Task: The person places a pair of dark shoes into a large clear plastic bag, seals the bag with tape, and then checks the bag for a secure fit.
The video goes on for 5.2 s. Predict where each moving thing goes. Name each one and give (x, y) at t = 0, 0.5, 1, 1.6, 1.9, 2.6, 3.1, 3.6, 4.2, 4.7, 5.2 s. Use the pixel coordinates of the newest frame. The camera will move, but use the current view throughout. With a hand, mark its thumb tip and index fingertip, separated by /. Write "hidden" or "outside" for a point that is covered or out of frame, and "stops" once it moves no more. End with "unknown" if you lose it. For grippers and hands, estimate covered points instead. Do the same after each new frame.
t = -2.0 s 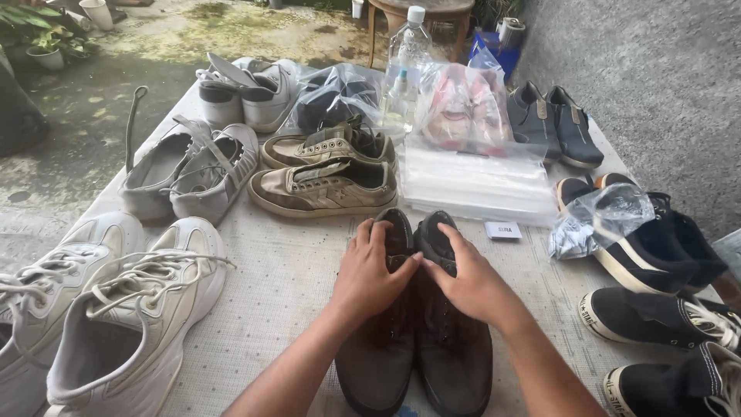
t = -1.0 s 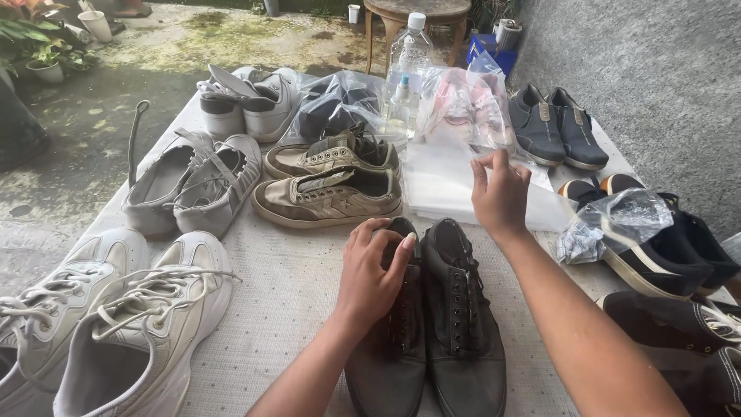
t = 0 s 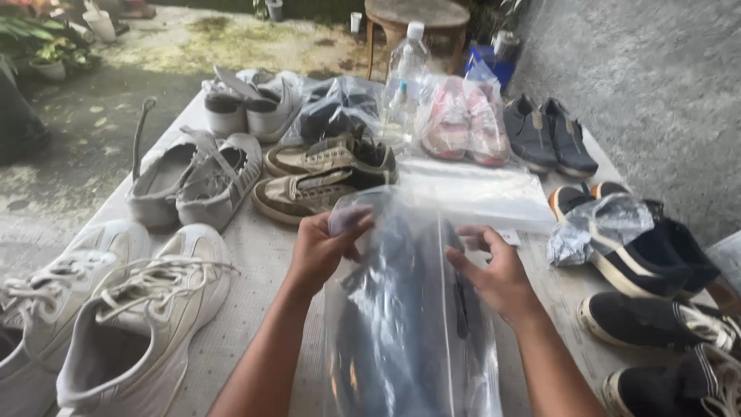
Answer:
large clear plastic bag: (408, 307) (407, 302) (408, 302) (431, 258) (434, 250) (425, 239) (431, 252) (421, 265) (405, 268) (396, 277) (397, 279)
left hand: (373, 223)/(369, 216) (337, 203)/(342, 202) (367, 249)/(429, 222) (314, 200)/(290, 216) (302, 200)/(300, 196) (311, 204)/(318, 211) (310, 198)/(305, 210) (314, 203)/(313, 210) (297, 205)/(293, 204) (295, 242)/(289, 240) (269, 244)/(263, 245)
right hand: (442, 247)/(458, 232) (477, 229)/(473, 232) (474, 225)/(469, 231) (557, 192)/(553, 203) (565, 190)/(563, 200) (571, 191)/(566, 200) (553, 194)/(555, 198) (356, 303)/(363, 242) (496, 241)/(519, 236) (480, 245)/(502, 245) (491, 227)/(492, 234)

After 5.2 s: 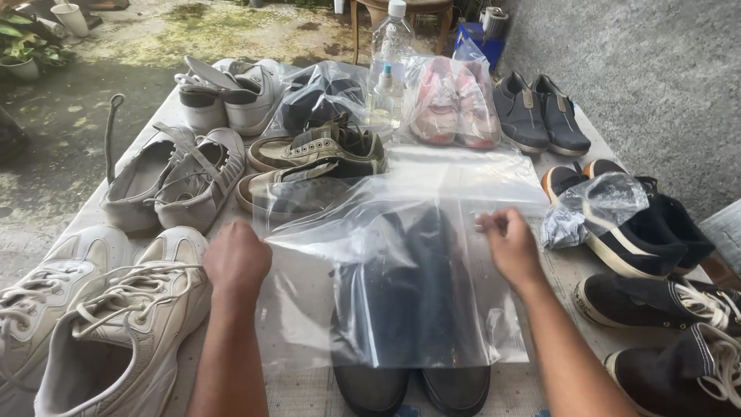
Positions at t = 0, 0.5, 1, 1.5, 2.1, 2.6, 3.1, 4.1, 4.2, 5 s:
large clear plastic bag: (388, 272) (365, 285) (354, 286) (363, 282) (368, 284) (367, 283) (361, 283) (341, 262) (346, 261) (356, 253)
left hand: (255, 243)/(249, 244) (428, 210)/(409, 212) (392, 213)/(398, 219) (398, 217)/(403, 216) (391, 217)/(387, 219) (383, 223)/(393, 220) (414, 247)/(371, 190) (439, 234)/(353, 167) (444, 239)/(365, 168) (438, 238)/(414, 268)
right hand: (482, 214)/(484, 220) (394, 209)/(395, 215) (418, 204)/(431, 219) (405, 208)/(415, 200) (438, 201)/(440, 206) (438, 199)/(441, 205) (424, 260)/(441, 220) (426, 268)/(448, 198) (425, 260)/(444, 199) (441, 232)/(437, 254)

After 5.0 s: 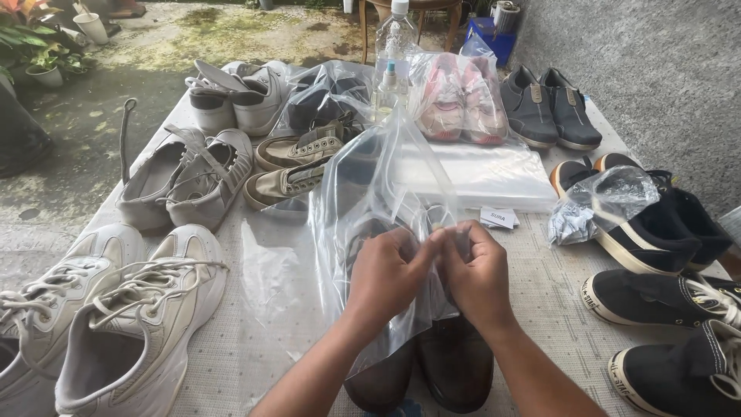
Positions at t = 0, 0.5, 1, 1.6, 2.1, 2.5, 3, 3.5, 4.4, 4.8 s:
large clear plastic bag: (359, 249) (360, 247) (358, 243) (382, 285) (398, 289) (402, 285) (436, 280) (428, 276) (418, 288) (402, 300)
left hand: (440, 234)/(417, 264) (412, 242)/(392, 264) (414, 238)/(406, 248) (519, 301)/(488, 289) (448, 327)/(445, 252) (439, 322)/(434, 245) (411, 342)/(415, 275) (399, 355)/(411, 283) (322, 248)/(290, 217) (317, 244)/(291, 212)
right hand: (443, 228)/(439, 250) (443, 232)/(450, 263) (450, 226)/(507, 208) (448, 280)/(441, 267) (434, 305)/(407, 280) (431, 304)/(409, 240) (434, 321)/(408, 281) (418, 254)/(395, 209) (462, 265)/(434, 207) (529, 219)/(526, 214)

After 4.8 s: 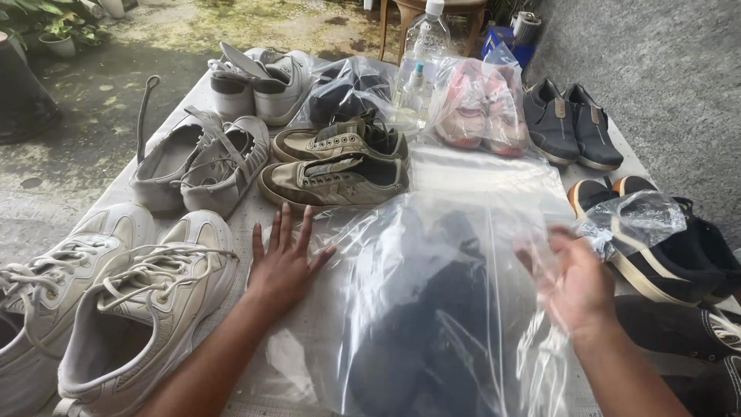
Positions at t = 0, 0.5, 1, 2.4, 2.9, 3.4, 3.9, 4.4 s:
black lace-up sneaker: (388, 319) (388, 319) (379, 305) hidden (560, 118) (483, 166) (489, 180) (507, 187)
black lace-up sneaker: (463, 322) (463, 322) (461, 315) hidden (580, 195) (495, 219) (498, 231) (504, 230)
large clear plastic bag: (417, 307) (397, 306) (387, 302) (410, 314) (395, 310) stops
left hand: (336, 244)/(310, 208) (324, 256)/(301, 224) (332, 262)/(306, 225) (342, 302)/(316, 238) (350, 290)/(309, 235) (341, 271)/(296, 229) (366, 268)/(337, 223) (444, 305)/(429, 246)
right hand: (555, 236)/(552, 231) (472, 261)/(462, 244) (441, 254)/(451, 245) unknown

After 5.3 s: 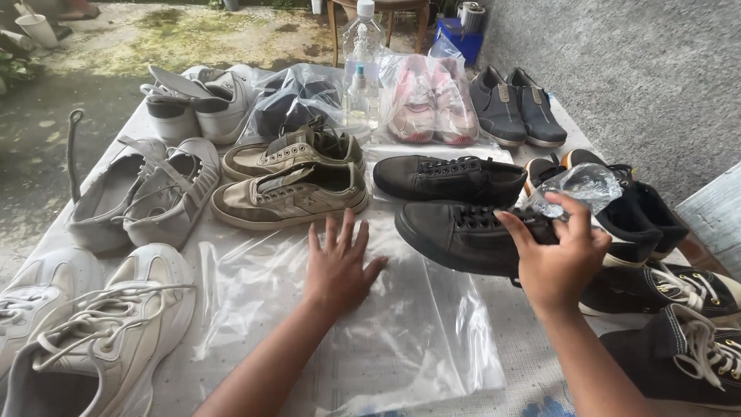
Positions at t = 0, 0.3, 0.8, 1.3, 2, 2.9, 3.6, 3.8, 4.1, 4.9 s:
black lace-up sneaker: (492, 240) (502, 226) (522, 233) (557, 262) (491, 295) (460, 330) (478, 332) (472, 334) (426, 329) (419, 342)
large clear plastic bag: (347, 315) (347, 315) (350, 310) (350, 306) (363, 316) (333, 321) (351, 323) (360, 321) stops
left hand: (387, 258)/(366, 223) (488, 313)/(470, 289) (467, 286)/(460, 277) (450, 272)/(448, 268) (490, 277)/(488, 248) (437, 295)/(444, 242) (466, 385)/(458, 274) (488, 372)/(479, 257) (515, 369)/(512, 257) (452, 365)/(450, 278)
right hand: (503, 216)/(550, 195) (524, 202)/(553, 202) (538, 213)/(579, 205) (542, 247)/(590, 239) (500, 284)/(528, 271) (545, 266)/(539, 275) (560, 271)/(535, 280) (567, 278)/(538, 283) (541, 284)/(519, 283) (481, 382)/(463, 301)

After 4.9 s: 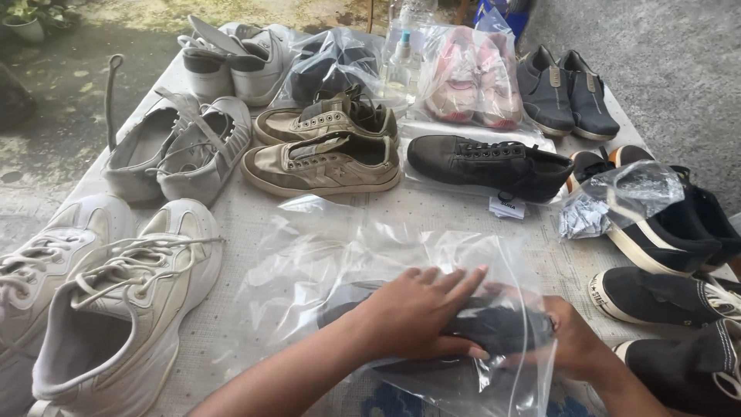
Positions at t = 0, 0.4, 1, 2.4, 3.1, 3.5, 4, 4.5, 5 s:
black lace-up sneaker: (438, 327) (400, 315) (401, 312) (394, 332) (394, 334) (393, 313) (387, 317) (377, 331) (377, 331)
large clear plastic bag: (399, 303) (423, 308) (435, 306) (438, 299) (438, 302) (432, 298) (429, 299) (419, 309) (416, 298)
left hand: (482, 356)/(487, 267) (523, 379)/(559, 313) (396, 254)/(396, 237) (335, 235)/(322, 209) (346, 324)/(300, 271) (357, 360)/(300, 272) (355, 368)/(304, 279) (299, 205)/(263, 208) (286, 194)/(263, 219)
right hand: (503, 376)/(491, 292) (484, 365)/(471, 321) (445, 343)/(440, 287) (468, 272)/(467, 235) (467, 352)/(464, 314) (463, 335)/(474, 296) (466, 351)/(457, 306) (630, 227)/(573, 217) (539, 209)/(550, 192)

